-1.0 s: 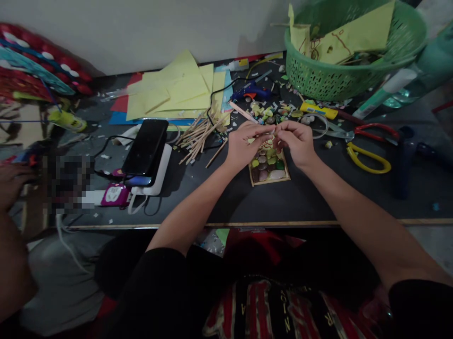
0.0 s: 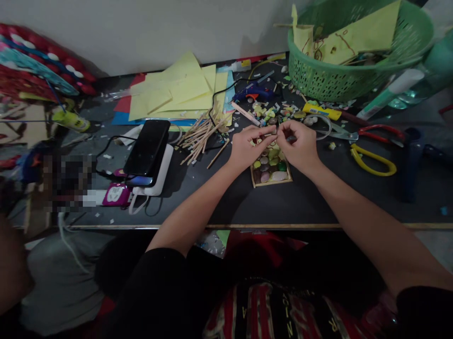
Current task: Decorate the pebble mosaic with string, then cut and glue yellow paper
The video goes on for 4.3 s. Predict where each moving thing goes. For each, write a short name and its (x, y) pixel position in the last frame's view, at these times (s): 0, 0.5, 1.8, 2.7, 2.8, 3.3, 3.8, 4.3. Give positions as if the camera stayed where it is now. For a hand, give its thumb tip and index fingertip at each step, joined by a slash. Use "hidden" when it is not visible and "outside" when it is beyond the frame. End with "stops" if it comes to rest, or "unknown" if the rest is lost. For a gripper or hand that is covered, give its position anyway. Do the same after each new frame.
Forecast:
left hand: (276, 137)/(275, 129) (277, 136)/(271, 135) (274, 137)/(273, 140) (272, 134)/(271, 137) (274, 135)/(271, 138) (278, 142)/(271, 127) (271, 134)/(276, 128) (273, 130)/(277, 131)

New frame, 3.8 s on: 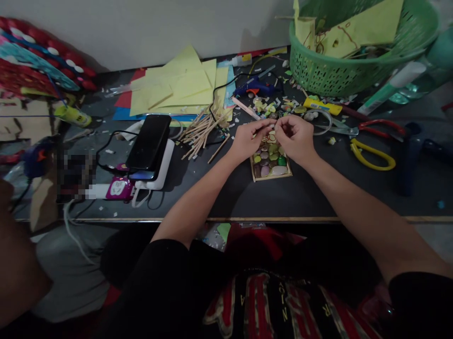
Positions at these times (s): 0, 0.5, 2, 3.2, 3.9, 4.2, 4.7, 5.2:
left hand: (271, 128)/(277, 123) (273, 125)/(277, 126) (275, 132)/(275, 129) (269, 122)/(276, 113) (273, 133)/(272, 126) (267, 142)/(272, 141) (265, 134)/(274, 129) (267, 136)/(273, 126)
right hand: (275, 127)/(277, 132) (279, 123)/(277, 130) (275, 130)/(271, 129) (281, 127)/(278, 114) (287, 126)/(280, 121) (280, 132)/(278, 134) (281, 124)/(276, 122) (276, 129)/(273, 127)

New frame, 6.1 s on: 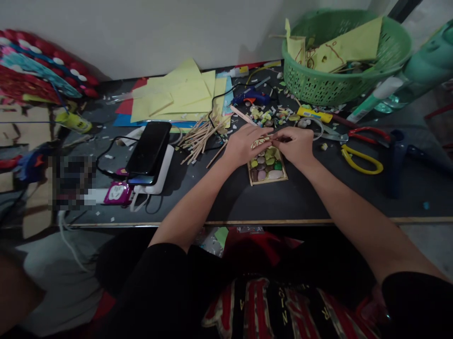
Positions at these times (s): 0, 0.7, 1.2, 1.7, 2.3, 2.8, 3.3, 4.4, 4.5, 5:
thin white tape roll: (310, 128) (310, 128) (310, 128) (309, 127) (308, 126) (305, 127) (279, 123) (271, 119) (269, 120) (276, 135)
short white tape strip: (271, 135) (270, 135) (271, 135) (262, 137) (262, 137) (262, 137) hidden hidden hidden hidden
left hand: (270, 144)/(271, 131) (269, 147)/(270, 134) (264, 142)/(271, 140) (233, 120)/(239, 122) (237, 122)/(242, 117) (252, 132)/(258, 127) (262, 137)/(262, 119) (265, 139)/(267, 127) (266, 139)/(268, 132) (262, 142)/(263, 140)
right hand: (269, 138)/(270, 140) (268, 138)/(268, 140) (263, 144)/(263, 144) (286, 129)/(287, 131) (287, 133)/(293, 133) (292, 134)/(289, 132) (276, 132)/(271, 120) (271, 136)/(267, 132) (271, 136)/(267, 133) (270, 140)/(269, 140)

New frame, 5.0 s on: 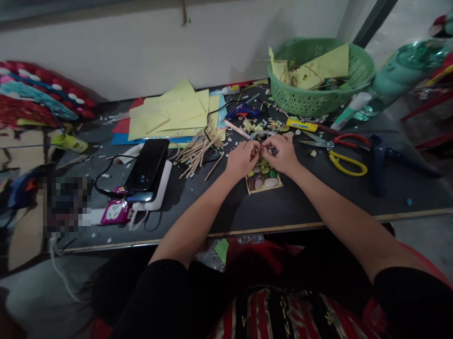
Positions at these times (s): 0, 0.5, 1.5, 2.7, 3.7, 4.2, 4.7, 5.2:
thin white tape roll: (271, 146) (277, 149) (287, 137) stops
dark blue long-handled tool: (379, 156) (379, 156) hidden (375, 144) stops
short white tape strip: (260, 144) (265, 145) (241, 141) (258, 146) (255, 139) (264, 146) stops
left hand: (259, 152)/(259, 151) (261, 152)/(263, 153) (235, 136)/(241, 144) (232, 135)/(257, 153) (254, 144)/(255, 138) (258, 158)/(261, 156) (258, 156)/(265, 158) (260, 159)/(263, 160)

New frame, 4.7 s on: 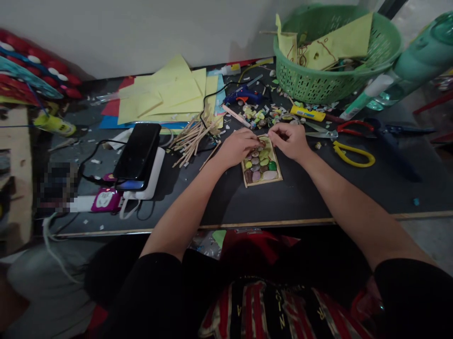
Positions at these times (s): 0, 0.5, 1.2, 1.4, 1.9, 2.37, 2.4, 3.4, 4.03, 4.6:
left hand: (255, 147)/(263, 149) (258, 150)/(261, 151) (257, 140)/(261, 135) (257, 131)/(260, 126) (260, 136)/(263, 133) (258, 136)/(261, 132) (258, 136)/(261, 132) (260, 140)/(264, 135) (263, 140)/(267, 138) (264, 141)/(267, 141)
right hand: (267, 135)/(270, 140) (269, 136)/(271, 144) (269, 134)/(270, 133) (268, 134)/(268, 131) (264, 138)/(263, 139) (262, 138)/(263, 140) (262, 138)/(263, 140) (262, 140)/(264, 142) (262, 141)/(263, 143) (272, 129)/(275, 133)

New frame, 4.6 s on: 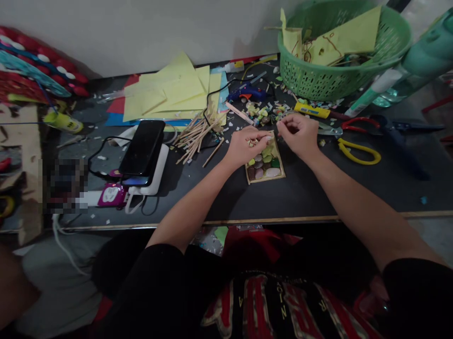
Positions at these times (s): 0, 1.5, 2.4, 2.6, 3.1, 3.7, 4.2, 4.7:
left hand: (267, 137)/(270, 137) (268, 131)/(268, 141) (263, 140)/(258, 130) (264, 138)/(260, 131) (263, 137)/(264, 133) (265, 137)/(260, 140) (264, 136)/(261, 134) (263, 136)/(257, 137)
right hand: (275, 125)/(278, 130) (269, 134)/(260, 126) (266, 137)/(263, 130) (267, 138)/(263, 130) (266, 138)/(263, 134) (265, 138)/(262, 135) (264, 139)/(261, 135) (265, 137)/(261, 132)

